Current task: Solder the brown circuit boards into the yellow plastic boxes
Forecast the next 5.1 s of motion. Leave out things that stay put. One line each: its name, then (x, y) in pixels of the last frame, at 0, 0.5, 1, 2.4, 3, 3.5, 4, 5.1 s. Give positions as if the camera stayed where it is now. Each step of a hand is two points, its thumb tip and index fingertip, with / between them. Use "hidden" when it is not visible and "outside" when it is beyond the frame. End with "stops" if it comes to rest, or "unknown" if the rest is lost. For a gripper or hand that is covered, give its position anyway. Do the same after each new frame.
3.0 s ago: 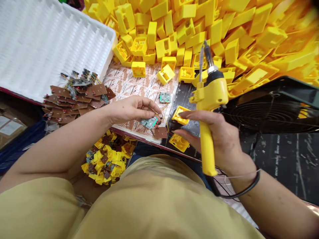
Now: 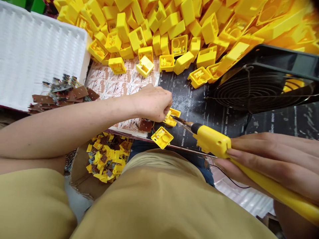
yellow soldering gun: (219, 146) (223, 138) (221, 136) (210, 139) (213, 140) (222, 132) (235, 120) (178, 95)
yellow plastic box: (145, 66) (145, 66) (145, 66) (145, 66) (145, 66) (144, 65) (166, 101) (168, 108)
wired brown and green circuit boards: (146, 91) (146, 91) (146, 91) (146, 91) (146, 91) (146, 91) hidden (132, 111)
left hand: (158, 114)/(159, 116) (157, 116)/(162, 104) (159, 108)/(160, 110) (160, 111)/(160, 114) (160, 112)/(160, 114) (152, 76)/(145, 65) (163, 79)/(159, 85) (135, 106)/(134, 109)
right hand: (211, 158)/(221, 158) (217, 148)/(232, 128) (219, 141)/(234, 123) (208, 148)/(212, 148) (218, 151)/(216, 151) unknown

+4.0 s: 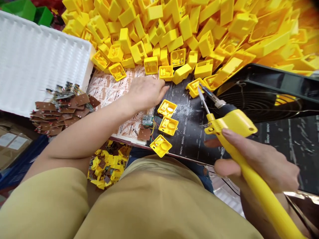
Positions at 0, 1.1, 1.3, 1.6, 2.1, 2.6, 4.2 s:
yellow soldering gun: (233, 135) (179, 105) (180, 107) (157, 101) (159, 103) (190, 110) (227, 139)
yellow plastic box: (167, 109) (169, 116) (170, 118) stops
wired brown and green circuit boards: hidden (132, 117) (135, 120) (139, 120) (143, 122) hidden hidden
left hand: (165, 88)/(161, 93) (137, 113)/(136, 115) (138, 114)/(137, 116) (140, 114)/(143, 115) (144, 117)/(146, 117) (152, 109)/(155, 109) (165, 112)/(163, 112)
right hand: (214, 153)/(226, 130) (168, 122)/(165, 113) (169, 123)/(166, 113) (148, 118)/(145, 110) (151, 120)/(146, 110) (168, 126)/(167, 119) (222, 143)/(238, 129)

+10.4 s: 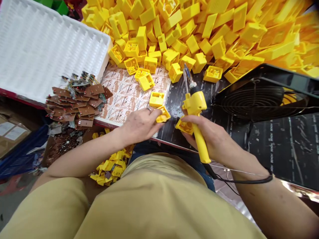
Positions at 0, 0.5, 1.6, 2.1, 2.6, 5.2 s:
yellow soldering gun: (196, 113) (188, 110) (205, 112) (209, 112) (214, 111) (214, 147)
yellow plastic box: (184, 125) hidden (196, 130) (195, 130) (194, 130) (201, 128)
yellow plastic box: (162, 115) (173, 118) (182, 125) stops
yellow plastic box: (157, 100) (157, 97) (163, 124) stops
bunch of wired brown circuit boards: hidden hidden hidden (84, 59) (141, 58) (150, 97)
left hand: (163, 124)/(160, 115) (160, 101)/(164, 92) (120, 102)/(121, 93) (36, 31)/(84, 52) (122, 24)/(140, 47) (155, 127)/(154, 128)
right hand: (186, 130)/(180, 120) (172, 127)/(175, 116) (183, 133)/(189, 112) unknown

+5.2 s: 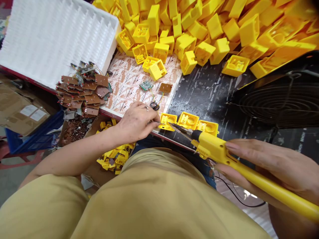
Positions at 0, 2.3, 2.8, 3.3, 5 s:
yellow soldering gun: (219, 151) (213, 118) (212, 133) (212, 147) (224, 103)
yellow plastic box: (207, 128) (200, 133) (206, 129) (206, 129) (205, 125)
yellow plastic box: (188, 121) (188, 121) (188, 121) (188, 121) (193, 116)
bunch of wired brown circuit boards: (156, 90) (156, 90) (156, 90) (156, 90) (160, 97)
left hand: (157, 121)/(156, 123) (160, 121)/(159, 121) (159, 118)/(158, 119) (157, 119)/(158, 120) (153, 96)/(151, 95)
right hand: (213, 162)/(222, 151) (179, 133)/(183, 125) unknown

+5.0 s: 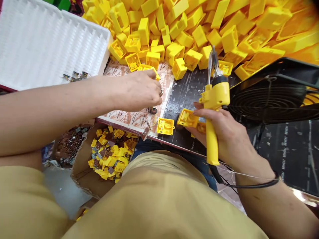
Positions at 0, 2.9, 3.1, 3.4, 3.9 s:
yellow soldering gun: (214, 106) (236, 149) (237, 153) (231, 154) (220, 150)
yellow plastic box: (188, 119) (178, 122) stops
bunch of wired brown circuit boards: (156, 103) (145, 133) stops
left hand: (149, 102)/(146, 102) (172, 113)/(174, 111) (169, 118)/(168, 118) (166, 120)/(165, 121) (167, 119)/(166, 120)
right hand: (186, 126)/(187, 116) (232, 159)/(248, 148) (225, 158)/(242, 155) (230, 164)/(235, 156) (219, 160)/(231, 161)

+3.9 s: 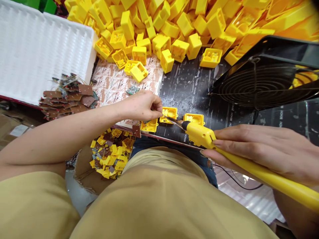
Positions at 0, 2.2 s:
yellow soldering gun: (207, 139) (225, 107)
right hand: (206, 150)/(216, 150) (199, 134)/(202, 120)

